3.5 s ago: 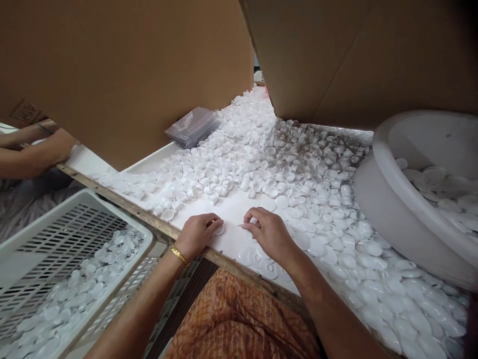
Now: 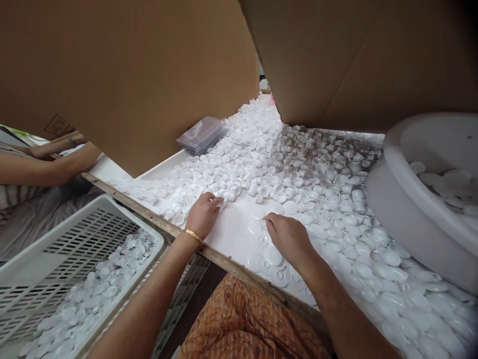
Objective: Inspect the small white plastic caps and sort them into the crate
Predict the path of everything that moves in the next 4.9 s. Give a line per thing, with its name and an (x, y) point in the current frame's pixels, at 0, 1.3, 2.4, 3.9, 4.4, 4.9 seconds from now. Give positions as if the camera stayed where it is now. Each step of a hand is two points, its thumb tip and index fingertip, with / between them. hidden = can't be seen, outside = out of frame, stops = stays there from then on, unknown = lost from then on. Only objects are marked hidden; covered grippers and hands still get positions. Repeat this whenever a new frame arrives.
white plastic cap: (220, 202) (250, 218) hidden hidden hidden hidden
white plastic cap: hidden hidden hidden (265, 209) (259, 215) (260, 220)
left hand: (217, 207)/(223, 203) (252, 220)/(257, 212) unknown
right hand: (271, 222)/(266, 222) (257, 228)/(249, 212) (277, 221)/(277, 214) (269, 207)/(272, 197) (260, 223)/(260, 209) unknown

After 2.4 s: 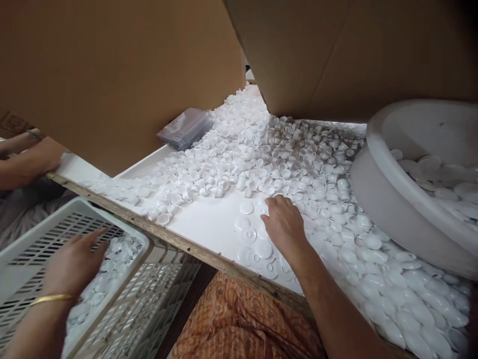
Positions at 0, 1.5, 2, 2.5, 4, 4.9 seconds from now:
white plastic cap: hidden (253, 203) (246, 210) (248, 216) (236, 219) (250, 213)
right hand: (266, 215)/(266, 207) (256, 201)/(259, 191) (248, 218)/(248, 204) unknown

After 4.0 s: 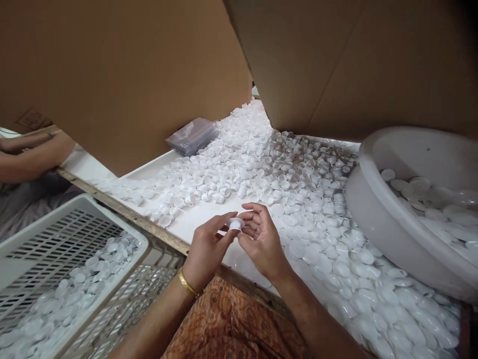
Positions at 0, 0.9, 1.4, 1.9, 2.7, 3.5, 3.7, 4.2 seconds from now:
white plastic cap: (236, 224) (249, 219) (246, 219) hidden hidden hidden hidden hidden
white plastic cap: hidden hidden hidden hidden (207, 204) (242, 217) (239, 221) (243, 225)
left hand: (238, 228)/(240, 216) (250, 228)/(250, 218) (250, 224)/(250, 220) (119, 238)/(114, 235) (209, 204)/(214, 203) (236, 218)/(236, 222) (238, 222)/(235, 203) (244, 226)/(251, 217)
right hand: (238, 233)/(244, 210) (247, 218)/(247, 213) (247, 223)/(245, 212) (244, 250)/(247, 238) (245, 220)/(247, 219) (240, 227)/(240, 214) (241, 231)/(237, 217) (247, 234)/(240, 217)

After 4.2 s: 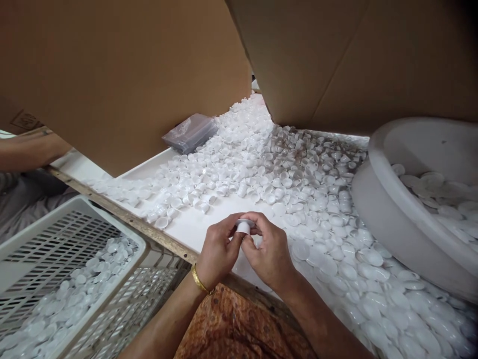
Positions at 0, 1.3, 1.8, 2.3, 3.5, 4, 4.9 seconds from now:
white plastic cap: hidden hidden hidden hidden (198, 208) (215, 216) (230, 226)
flat white plastic lid: hidden hidden hidden hidden hidden (245, 222) (233, 221)
left hand: (244, 228)/(252, 218) (240, 231)/(247, 209) (247, 228)/(245, 212) (250, 226)/(249, 221) (196, 212)/(202, 201) (214, 211)/(217, 213) (234, 227)/(240, 217)
right hand: (248, 236)/(240, 219) (244, 232)/(246, 220) (247, 222)/(248, 213) (248, 220)/(250, 217) (247, 229)/(242, 229) (245, 221)/(246, 220) (232, 235)/(228, 221)

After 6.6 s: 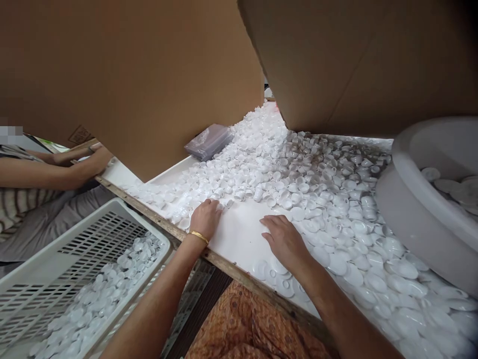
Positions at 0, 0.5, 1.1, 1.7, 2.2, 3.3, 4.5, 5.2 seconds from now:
white plastic cap: hidden (240, 232) (261, 222) (258, 225) (250, 228) hidden hidden hidden
white plastic cap: hidden hidden hidden hidden hidden (225, 205) (262, 223) (258, 225)
left hand: (219, 210)/(220, 206) (239, 230)/(245, 227) (256, 223)/(255, 221) (260, 227)/(266, 225) (256, 230)/(257, 230) (231, 210)/(237, 206) (256, 224)/(261, 222) (253, 229)/(261, 222)
right hand: (268, 233)/(261, 224) (276, 221)/(268, 217) (259, 230)/(260, 216) (261, 234)/(255, 220) (251, 240)/(247, 221) (269, 233)/(266, 224) (263, 230)/(257, 215) (261, 232)/(251, 217)

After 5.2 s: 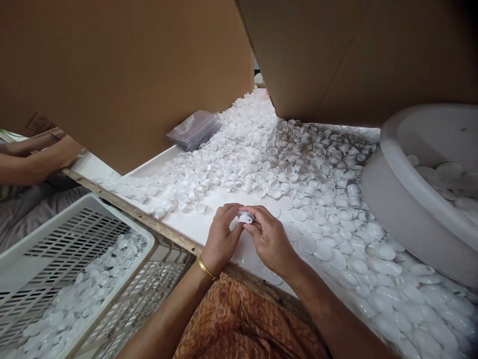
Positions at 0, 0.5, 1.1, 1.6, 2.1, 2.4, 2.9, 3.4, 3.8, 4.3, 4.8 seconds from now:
white plastic cap: (201, 208) (201, 208) (201, 208) (206, 210) (228, 221) (249, 218) (253, 211) (243, 217) (249, 214) (138, 219) hidden
flat white plastic lid: hidden hidden hidden (275, 203) (269, 205) (252, 214) (253, 209) (244, 213) (248, 213) (139, 215) hidden
left hand: (240, 222)/(249, 214) (247, 221)/(252, 223) (103, 244)/(107, 236) (208, 213)/(209, 206) (227, 217)/(231, 216) (240, 216)/(244, 213) (241, 213)/(244, 215) (245, 219)/(251, 209) (249, 217)/(255, 212) (140, 222)/(143, 217) (185, 210)/(184, 203)
right hand: (249, 224)/(238, 209) (255, 222)/(244, 209) (273, 216)/(271, 207) (277, 206)/(274, 202) (272, 204)/(266, 197) (250, 217)/(242, 210) (249, 223)/(244, 207) (246, 227)/(237, 211) (251, 223)/(241, 209) (267, 211)/(264, 197) (267, 221)/(263, 216)

